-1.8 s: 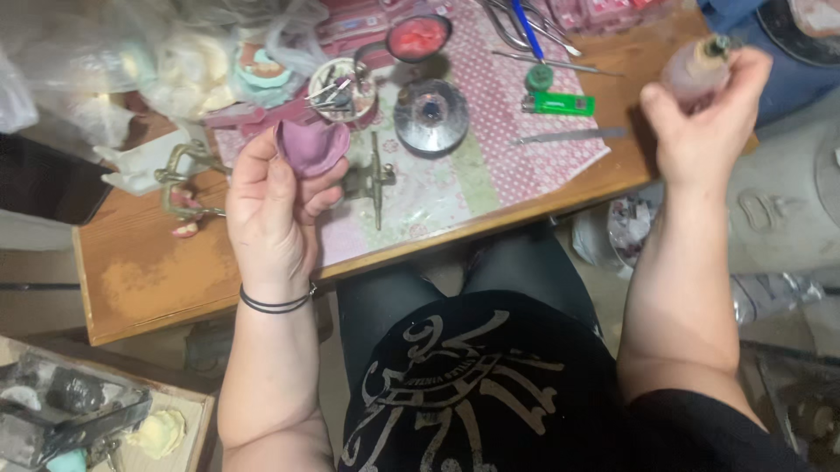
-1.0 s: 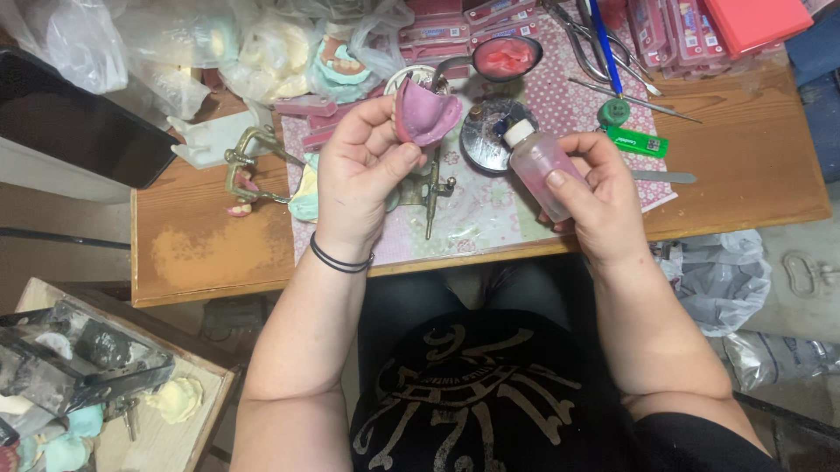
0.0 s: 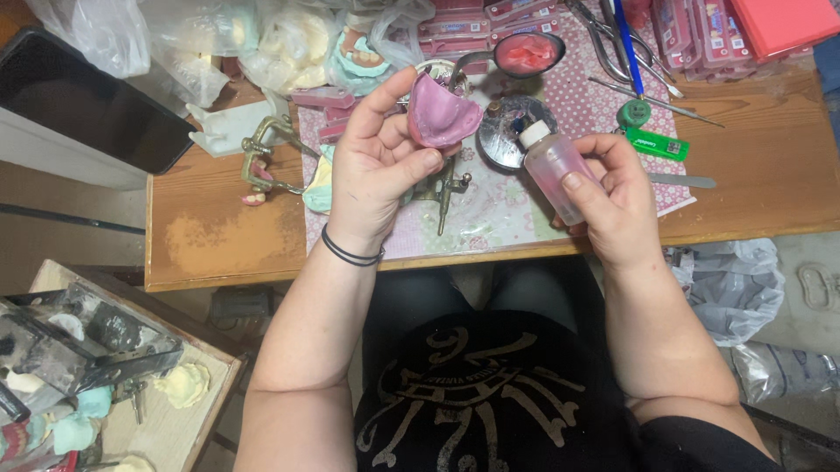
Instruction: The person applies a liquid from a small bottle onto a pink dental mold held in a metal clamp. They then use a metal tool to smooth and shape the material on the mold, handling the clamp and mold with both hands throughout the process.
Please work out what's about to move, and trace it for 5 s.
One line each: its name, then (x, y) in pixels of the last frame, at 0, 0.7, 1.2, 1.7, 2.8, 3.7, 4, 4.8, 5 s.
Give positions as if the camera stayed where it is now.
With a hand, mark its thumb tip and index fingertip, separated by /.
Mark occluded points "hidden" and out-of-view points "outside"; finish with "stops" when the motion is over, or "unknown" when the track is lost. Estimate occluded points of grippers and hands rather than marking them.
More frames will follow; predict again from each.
pink wax denture: (442, 113) (442, 116) (448, 120) stops
plastic alcohol torch bottle: (558, 172) (558, 172) (564, 171) (504, 166) (518, 176) (552, 172) (551, 174) (545, 177) (520, 187)
left hand: (440, 159)/(406, 78) (446, 159)/(412, 78) (448, 162)/(418, 84) (454, 165)/(430, 98) (449, 169)/(409, 114) (444, 160)/(416, 88) (444, 161)/(417, 89) stops
right hand: (567, 175)/(573, 154) (567, 178)/(578, 152) (573, 191)/(588, 144) (487, 201)/(511, 142) (503, 204)/(524, 159) (573, 162)/(571, 159) (573, 164)/(571, 157) (559, 193)/(568, 153) (512, 225)/(537, 150)

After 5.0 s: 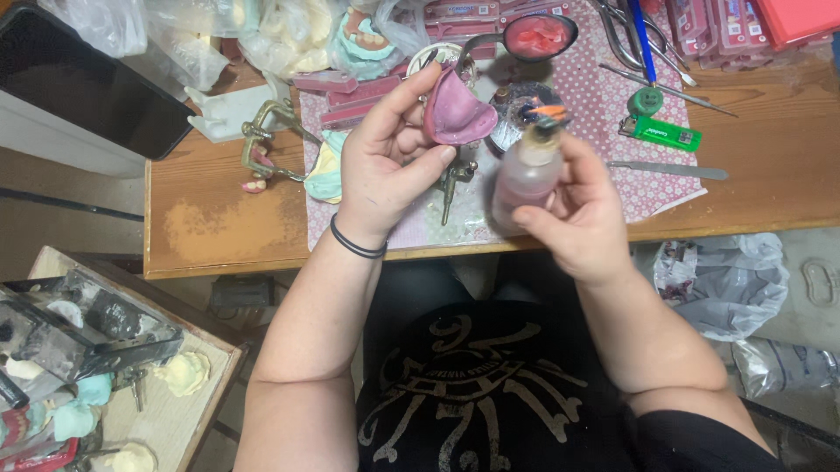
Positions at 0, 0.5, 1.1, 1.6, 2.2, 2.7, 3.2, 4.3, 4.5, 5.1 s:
pink wax denture: (458, 110) (460, 115) (461, 116) (462, 116) (459, 116) (456, 110) (456, 111) (463, 121) stops
plastic alcohol torch bottle: (529, 177) (520, 169) (520, 174) (511, 180) (537, 171) (558, 168) (557, 169) (498, 172) stops
left hand: (455, 151)/(431, 71) (457, 155)/(433, 75) (457, 156)/(433, 75) (458, 155)/(435, 76) (457, 155)/(433, 75) (453, 150)/(430, 75) (453, 147)/(430, 76) (457, 153)/(444, 91) (458, 154)/(448, 95) (461, 152)/(453, 97)
right hand: (520, 216)/(547, 138) (501, 201)/(533, 151) (502, 198)/(535, 154) (496, 202)/(525, 159) (521, 191)/(552, 150) (572, 160)/(581, 147) (577, 161)/(580, 149) (475, 215)/(512, 151) stops

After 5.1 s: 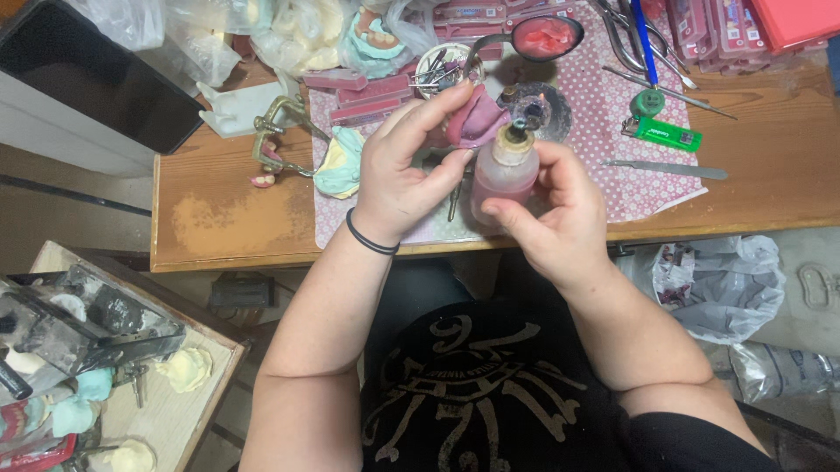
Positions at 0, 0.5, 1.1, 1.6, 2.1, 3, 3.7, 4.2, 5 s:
pink wax denture: (476, 119) (475, 118) (475, 115) (473, 114) (476, 117) (466, 105) (466, 106) (466, 106) (471, 111)
plastic alcohol torch bottle: (505, 172) (499, 182) (494, 184) (517, 170) (513, 168) (560, 172) (561, 169) (559, 169) (507, 164)
left hand: (469, 146)/(462, 91) (468, 148)/(458, 87) (467, 147)/(457, 84) (465, 149)/(452, 85) (468, 149)/(457, 88) (461, 141)/(443, 74) (460, 141)/(442, 76) (460, 140)/(442, 76) (463, 141)/(449, 80)
right hand: (486, 204)/(518, 152) (484, 208)/(510, 161) (484, 209)/(507, 165) (503, 193)/(531, 152) (498, 188)/(527, 152) (573, 166)/(576, 143) (580, 160)/(577, 147) (582, 164)/(577, 147) (495, 208)/(524, 149)

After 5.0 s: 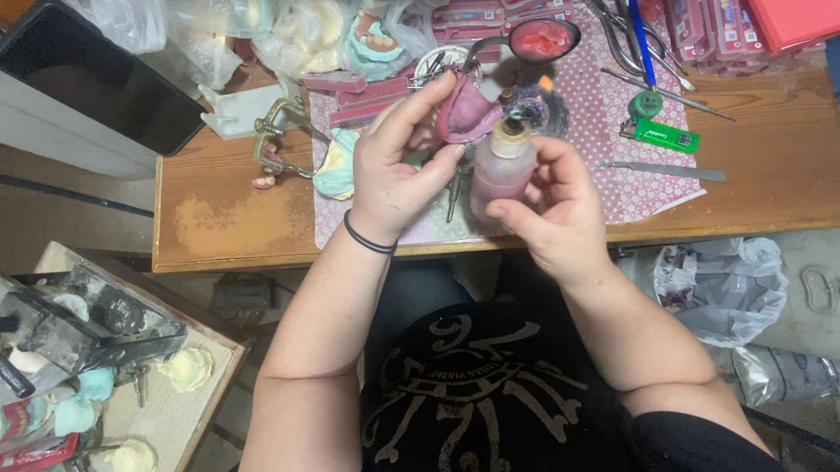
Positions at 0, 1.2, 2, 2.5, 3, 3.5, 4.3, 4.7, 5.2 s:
plastic alcohol torch bottle: (504, 165) (509, 170) (484, 184) (508, 174) (492, 177) (508, 165) (514, 165) (509, 169) (517, 171)
right hand: (492, 209)/(521, 150) (499, 199)/(528, 150) (478, 210)/(503, 166) (500, 195)/(528, 159) (486, 199)/(510, 159) (499, 186)/(527, 148) (504, 187)/(531, 148) (499, 191)/(529, 152) (509, 191)/(535, 160)

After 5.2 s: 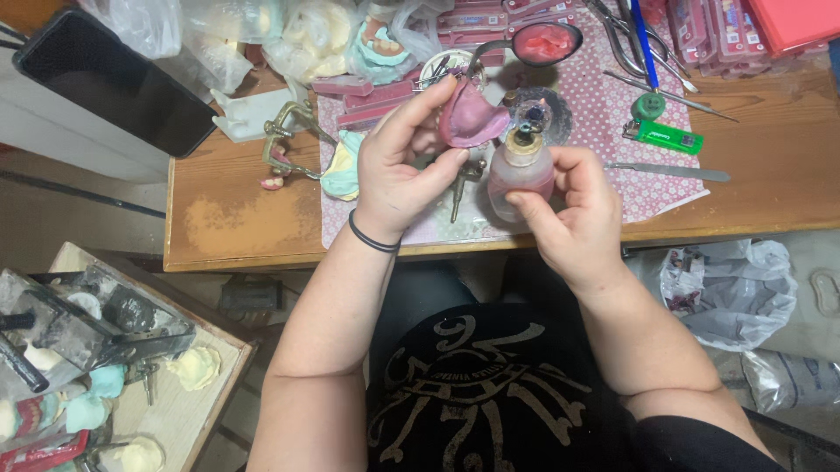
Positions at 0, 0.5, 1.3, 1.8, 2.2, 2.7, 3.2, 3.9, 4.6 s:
pink wax denture: (471, 117) (426, 118) (338, 119) (399, 148) (417, 166) (425, 177) (429, 184) (442, 203) (405, 193)
plastic alcohol torch bottle: (521, 172) (759, 119) (759, 141) stops
brass articulator half with crossbar and blue cast: (458, 185) (458, 185) (458, 185) (450, 173) (461, 177) (470, 179) (477, 183) (493, 190) (444, 155)
left hand: (466, 149)/(447, 88) (428, 158)/(388, 82) (334, 150)/(298, 87) (398, 176)/(405, 161) (408, 189)/(414, 184) (419, 198)/(422, 193) (442, 219)/(430, 153) (438, 209)/(425, 142) (406, 198)/(417, 165)
right hand: (513, 192)/(539, 161) (711, 140)/(785, 95) (579, 200)/(589, 187) (485, 174)/(485, 167) (502, 174)/(498, 167) (502, 175)/(499, 168) (508, 178)/(505, 170) (520, 178)/(517, 170) (527, 151)/(513, 126)

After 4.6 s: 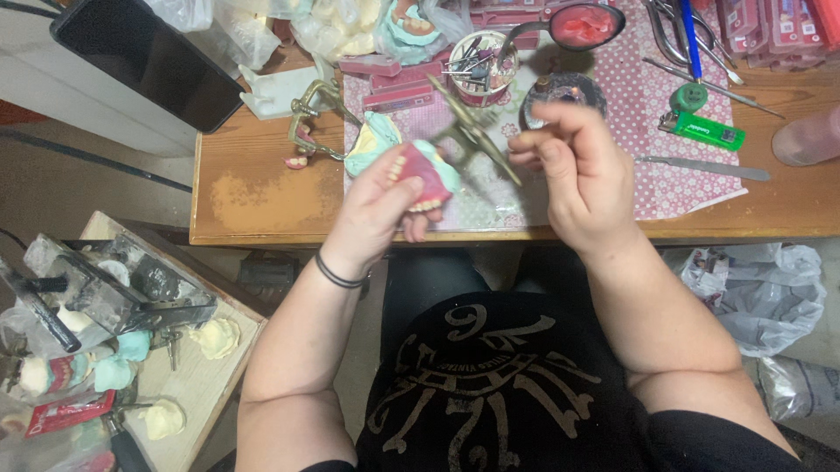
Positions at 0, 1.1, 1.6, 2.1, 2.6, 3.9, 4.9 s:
pink wax denture: (420, 178) (403, 169) (457, 181) (459, 184) (464, 187) stops
brass articulator half with crossbar and blue cast: (462, 142) (421, 114) (496, 138) (496, 145) (503, 143) (500, 147) (502, 140)
left hand: (421, 184)/(434, 151) (403, 172)/(400, 138) (458, 176)/(463, 145) (460, 180)/(467, 149) (450, 193)/(469, 147) (463, 192)/(473, 145) (467, 193)/(472, 148)
right hand: (549, 140)/(536, 114) (458, 185)/(466, 109) (518, 155)/(509, 123) (513, 161)/(500, 139) (525, 157)/(519, 137) (485, 179)/(489, 126) (486, 177)/(494, 124)

